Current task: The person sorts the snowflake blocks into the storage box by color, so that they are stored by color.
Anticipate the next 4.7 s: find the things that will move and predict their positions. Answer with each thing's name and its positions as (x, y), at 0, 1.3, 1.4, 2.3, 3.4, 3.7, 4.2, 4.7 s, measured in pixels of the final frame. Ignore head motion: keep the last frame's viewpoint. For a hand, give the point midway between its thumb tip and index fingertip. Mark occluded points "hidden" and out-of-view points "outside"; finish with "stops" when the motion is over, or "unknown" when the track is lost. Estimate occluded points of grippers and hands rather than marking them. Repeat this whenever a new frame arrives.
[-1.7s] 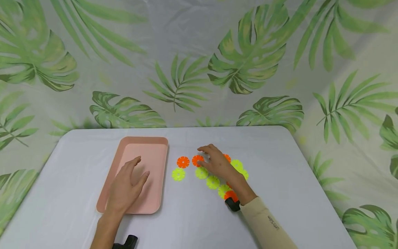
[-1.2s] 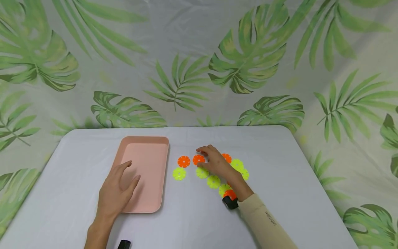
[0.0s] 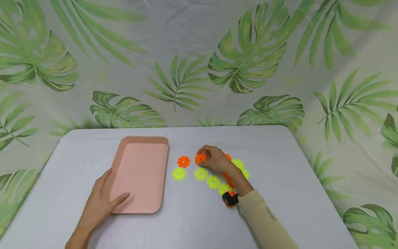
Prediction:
orange snowflake block: (201, 159) (188, 152) (186, 151) (174, 151) (161, 148) (159, 148) (158, 151) (159, 152)
left hand: (123, 179) (123, 187) stops
right hand: (200, 159) (191, 148) (190, 148) (178, 147) (166, 145) (164, 145) (161, 147) (162, 148)

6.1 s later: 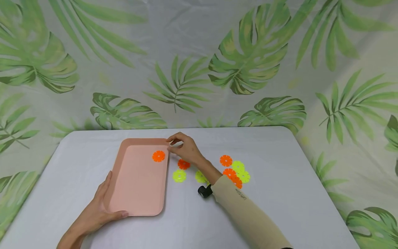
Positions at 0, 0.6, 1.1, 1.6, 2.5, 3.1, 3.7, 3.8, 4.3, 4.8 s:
orange snowflake block: (183, 164) (183, 164) (183, 164) (183, 164) (183, 164) (184, 161) (182, 158) (182, 157) (178, 151) (174, 149)
right hand: (171, 145) (178, 150) (180, 153) (183, 155) (185, 162) (184, 160) (183, 157) (183, 155) (181, 148) (178, 145)

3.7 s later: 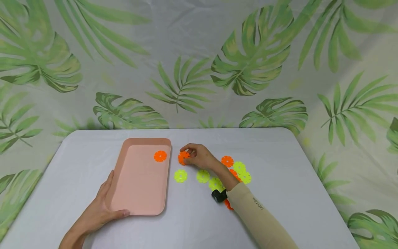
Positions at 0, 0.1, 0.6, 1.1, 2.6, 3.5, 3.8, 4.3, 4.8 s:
orange snowflake block: (184, 158) (184, 157) (180, 151) (176, 149) (162, 151) (154, 152) (151, 153) (148, 152) (145, 154)
right hand: (185, 157) (184, 156) (183, 148) (179, 146) (166, 148) (160, 149) (158, 150) (154, 150) (152, 151)

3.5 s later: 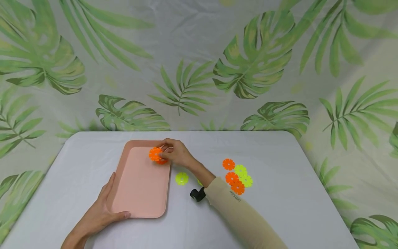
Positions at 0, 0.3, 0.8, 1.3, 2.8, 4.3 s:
orange snowflake block: (155, 154) (153, 155) (149, 154) stops
right hand: (161, 151) (159, 152) (156, 152) (153, 153) (157, 149) (190, 149)

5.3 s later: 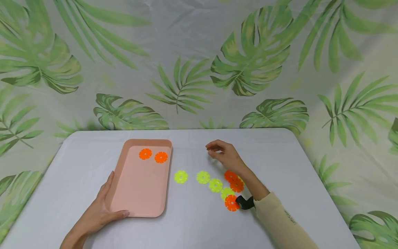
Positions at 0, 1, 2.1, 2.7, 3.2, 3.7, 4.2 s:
orange snowflake block: (228, 162) (228, 162) (228, 162) (227, 162) (221, 160) (209, 159) (198, 157)
right hand: (210, 150) (227, 157) (231, 162) (231, 160) (225, 157) (213, 155) (201, 153)

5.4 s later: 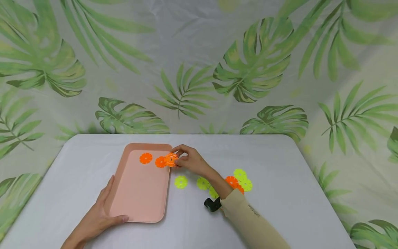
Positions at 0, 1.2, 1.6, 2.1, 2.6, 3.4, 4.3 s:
orange snowflake block: (172, 160) (146, 164) (141, 163) (138, 162) (136, 162) stops
right hand: (176, 157) (152, 161) (148, 160) (145, 160) (141, 160) (144, 158) (150, 157)

